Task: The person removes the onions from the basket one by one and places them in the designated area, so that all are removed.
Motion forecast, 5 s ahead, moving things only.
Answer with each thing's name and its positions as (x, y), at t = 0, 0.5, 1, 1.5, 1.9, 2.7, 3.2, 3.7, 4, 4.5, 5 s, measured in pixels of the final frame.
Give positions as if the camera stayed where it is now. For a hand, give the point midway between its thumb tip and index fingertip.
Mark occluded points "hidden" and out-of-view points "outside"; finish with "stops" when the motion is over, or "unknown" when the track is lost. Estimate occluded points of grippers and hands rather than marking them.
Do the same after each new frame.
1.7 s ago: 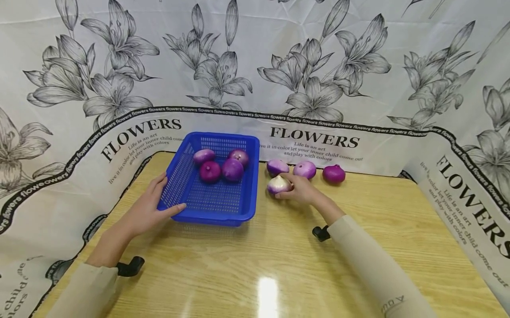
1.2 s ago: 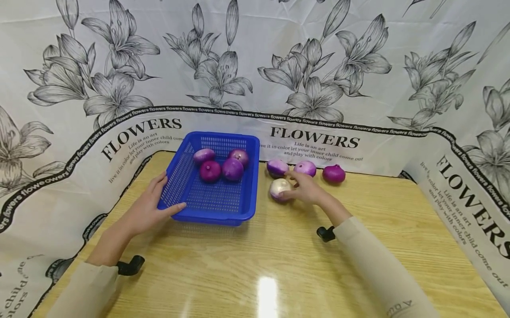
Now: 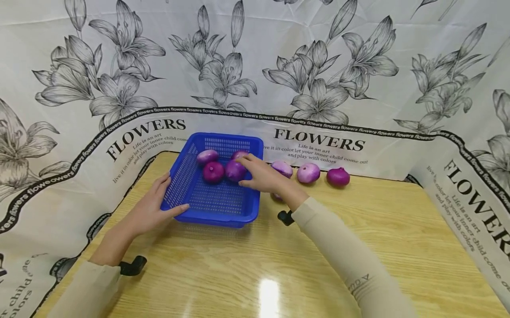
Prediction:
violet onion: (235, 170) (234, 172) (234, 179) (229, 173) (227, 165) (256, 167) (275, 173) (298, 174) (305, 180) (313, 187) (313, 192)
right hand: (245, 172) (238, 173) (239, 177) (234, 171) (234, 164) (262, 167) (282, 172) (304, 175) (311, 179) (320, 184) (320, 188)

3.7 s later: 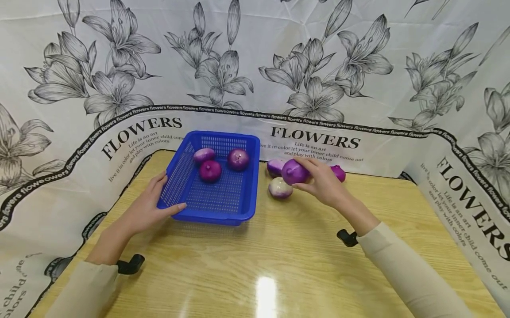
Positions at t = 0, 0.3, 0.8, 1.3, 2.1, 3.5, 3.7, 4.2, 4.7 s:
violet onion: (295, 172) (302, 178) (309, 185) (309, 190) stops
right hand: (301, 173) (308, 177) (316, 182) (317, 186) (321, 187) (262, 177) (250, 181) (224, 175) (211, 162)

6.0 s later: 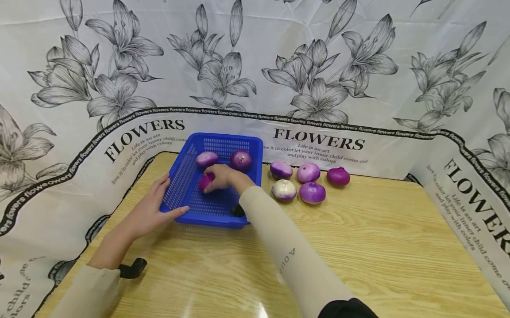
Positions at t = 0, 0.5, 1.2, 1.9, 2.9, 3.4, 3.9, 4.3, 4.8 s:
magenta onion: (208, 183) (204, 166) (228, 166) (266, 179) (315, 184) (337, 186) (345, 195) stops
right hand: (212, 181) (206, 167) (231, 164) (268, 178) (318, 181) (339, 183) (349, 190) stops

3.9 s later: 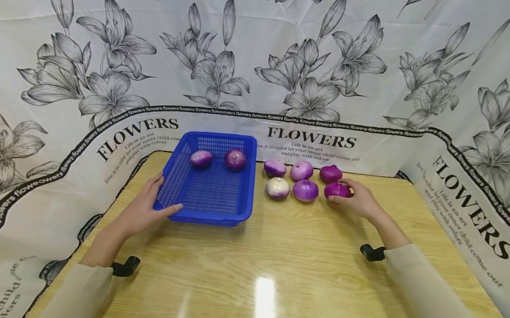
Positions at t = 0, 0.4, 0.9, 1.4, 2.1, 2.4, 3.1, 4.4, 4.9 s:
dark purple onion: (235, 160) (235, 160) (235, 160) (235, 160) (235, 160) (235, 160) (235, 160) (232, 161) (228, 171)
right hand: (341, 187) (341, 188) (340, 188) (344, 189) (329, 180) (299, 173) (251, 162) (236, 163) (232, 171)

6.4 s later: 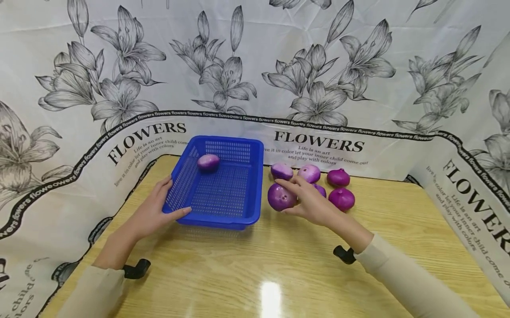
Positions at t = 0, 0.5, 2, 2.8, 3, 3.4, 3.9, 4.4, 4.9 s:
dark purple onion: (281, 196) (283, 221) stops
pale lilac onion: (209, 163) (209, 163) (209, 163) (209, 163) (209, 163) (207, 162) (204, 166) (199, 172) (209, 154)
right hand: (287, 197) (288, 220) (288, 205) (235, 179) (223, 166) (219, 154) (216, 165) (207, 173) (218, 155)

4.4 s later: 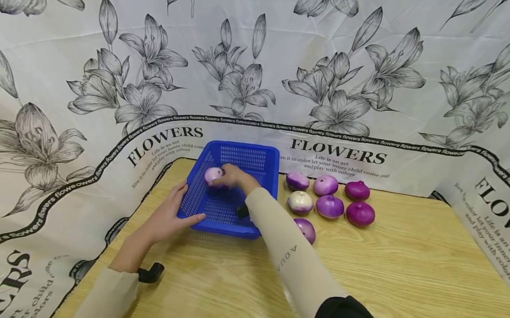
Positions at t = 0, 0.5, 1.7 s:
pale lilac onion: (214, 177) (225, 160) (328, 210)
right hand: (222, 178) (234, 161) (334, 209)

